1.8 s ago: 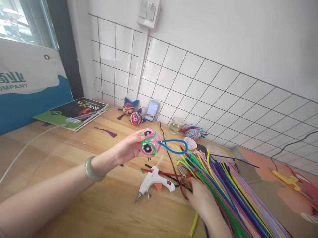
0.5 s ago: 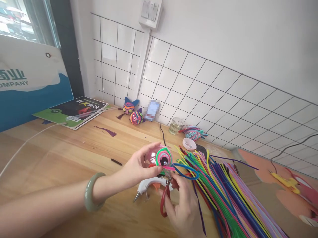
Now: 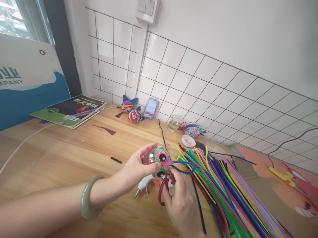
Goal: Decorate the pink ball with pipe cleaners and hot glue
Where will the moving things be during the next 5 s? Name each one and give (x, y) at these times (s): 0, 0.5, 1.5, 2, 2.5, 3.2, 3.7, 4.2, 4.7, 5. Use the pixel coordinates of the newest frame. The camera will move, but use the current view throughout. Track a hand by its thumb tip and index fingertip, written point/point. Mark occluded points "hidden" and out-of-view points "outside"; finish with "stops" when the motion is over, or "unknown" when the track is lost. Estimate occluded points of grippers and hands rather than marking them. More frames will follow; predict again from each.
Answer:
pink decorated ball with blue loop: (157, 159) (156, 159) (156, 159) (156, 148) (161, 156) (165, 169) (163, 168) (163, 168) (155, 146) (159, 156)
red-handled scissors: (165, 182) (166, 181) (166, 180) (198, 177) hidden hidden hidden hidden hidden hidden
left hand: (165, 163)/(158, 146) (164, 163)/(158, 146) (163, 162)/(157, 146) (154, 147)/(154, 134) (158, 162)/(161, 140) (164, 183)/(169, 153) (165, 178)/(167, 153) (165, 178)/(167, 154) (153, 148)/(153, 131) (158, 164)/(160, 140)
right hand: (165, 181)/(169, 169) (166, 181)/(168, 169) (166, 179)/(167, 168) (195, 173)/(197, 173) (174, 187)/(171, 194) (170, 179)/(172, 184) (170, 177)/(170, 179) (169, 177)/(169, 180) (171, 176)/(168, 177) (165, 184)/(165, 168)

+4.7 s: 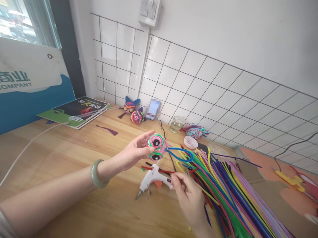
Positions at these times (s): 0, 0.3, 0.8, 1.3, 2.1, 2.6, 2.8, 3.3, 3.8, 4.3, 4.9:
pink decorated ball with blue loop: (157, 147) (160, 156) (162, 157) (156, 146) (148, 135) (151, 142) (153, 145) (156, 147) stops
white hot glue gun: (154, 178) (154, 178) (154, 178) (154, 178) (171, 173) (182, 179) (180, 176) stops
left hand: (155, 149)/(155, 132) (159, 165)/(162, 140) (160, 169)/(164, 142) (153, 148)/(156, 132) (144, 134)/(148, 124) (148, 144)/(150, 130) (151, 148)/(153, 132) (154, 153)/(156, 135) stops
right hand: (173, 177)/(170, 178) (166, 184)/(167, 169) (162, 188)/(162, 169) (173, 175)/(170, 181) (175, 180)/(171, 174) (180, 184)/(172, 191) (177, 186)/(172, 183) (174, 189)/(172, 181) (173, 188)/(173, 180) (172, 189)/(175, 175) (172, 189)/(175, 177)

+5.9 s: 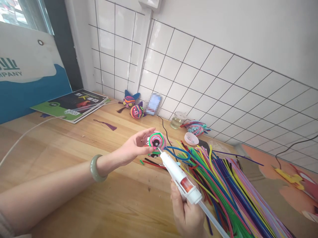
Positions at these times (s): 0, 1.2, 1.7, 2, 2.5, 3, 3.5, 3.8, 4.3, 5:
pink decorated ball with blue loop: (156, 143) (156, 143) (156, 143) (156, 143) (156, 143) (154, 142) (150, 135) (153, 139) (164, 161) (165, 161)
white hot glue gun: (180, 177) (177, 178) (178, 177) (178, 177) (179, 177) (191, 173) (156, 181) (150, 178) (159, 187) (159, 187)
left hand: (155, 150)/(156, 130) (154, 150)/(156, 130) (154, 150)/(156, 130) (154, 150)/(156, 130) (154, 150)/(156, 130) (152, 146)/(154, 129) (148, 137)/(149, 121) (152, 143)/(153, 125) (166, 173)/(167, 146) (166, 175)/(167, 147)
right hand: (173, 187)/(174, 179) (171, 187)/(174, 176) (171, 186)/(174, 177) (172, 186)/(175, 177) (171, 185)/(173, 177) (187, 179)/(178, 183) (159, 179)/(157, 190) (158, 174)/(162, 182) (169, 175)/(171, 178) (170, 171)/(170, 179)

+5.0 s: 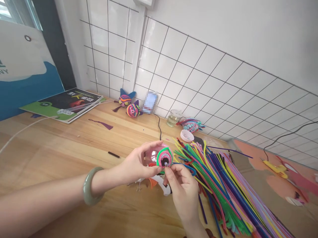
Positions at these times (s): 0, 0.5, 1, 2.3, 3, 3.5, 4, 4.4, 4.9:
pink decorated ball with blue loop: (161, 157) (161, 157) (160, 157) (161, 159) (160, 158) (159, 157) (156, 158) (152, 158) (148, 154)
left hand: (162, 170)/(163, 143) (162, 169)/(162, 144) (163, 168)/(162, 145) (159, 169)/(164, 145) (162, 169)/(163, 146) (160, 167)/(163, 144) (146, 134)/(162, 142) (149, 140)/(164, 142) (148, 136)/(162, 140)
right hand: (166, 166)/(166, 174) (166, 166)/(167, 174) (165, 166)/(166, 174) (165, 166)/(167, 174) (164, 166)/(165, 174) (165, 167)/(163, 174) (155, 180)/(158, 161) (149, 182)/(153, 162) (151, 186)/(156, 170)

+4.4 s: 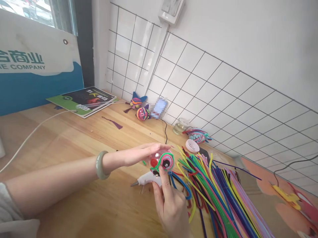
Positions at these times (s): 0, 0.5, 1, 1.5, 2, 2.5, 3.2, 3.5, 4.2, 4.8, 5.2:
pink decorated ball with blue loop: (161, 162) (158, 158) (151, 156) (153, 177) (160, 171) (173, 168) (167, 168) (167, 168) (172, 167) (178, 165) (169, 168)
left hand: (161, 144)/(173, 149) (161, 140)/(171, 146) (156, 139)/(164, 152) (162, 165)/(171, 172) (162, 150)/(173, 149) (164, 147)/(158, 145) (172, 172)/(170, 153) (171, 173)/(171, 146) (168, 149)/(170, 146) (161, 137)/(157, 147) (168, 177)/(176, 154)
right hand: (156, 185)/(162, 166) (157, 190)/(166, 174) (179, 181)/(182, 169) (161, 184)/(165, 164) (174, 174)/(159, 166) (187, 173)/(169, 168) (173, 175)/(171, 161) (174, 175)/(171, 160) (182, 172)/(170, 165) (189, 173)/(178, 169) (181, 176)/(166, 170)

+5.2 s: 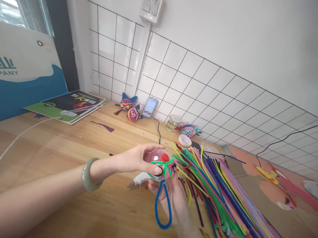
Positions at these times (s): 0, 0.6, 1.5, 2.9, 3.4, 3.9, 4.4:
pink decorated ball with blue loop: (162, 165) (135, 117) (141, 121) (123, 102) (128, 106) (135, 113) (143, 127)
left hand: (161, 172)/(168, 150) (133, 110)/(139, 109) (139, 119)/(138, 108) (121, 98)/(120, 96) (125, 103)/(127, 101) (134, 110)/(135, 106) (145, 124)/(144, 117)
right hand: (174, 171)/(160, 166) (185, 164)/(189, 159) (203, 164)/(206, 161) (215, 166)/(214, 160) (194, 168)/(191, 166) (192, 168)/(191, 169) (203, 163)/(200, 162)

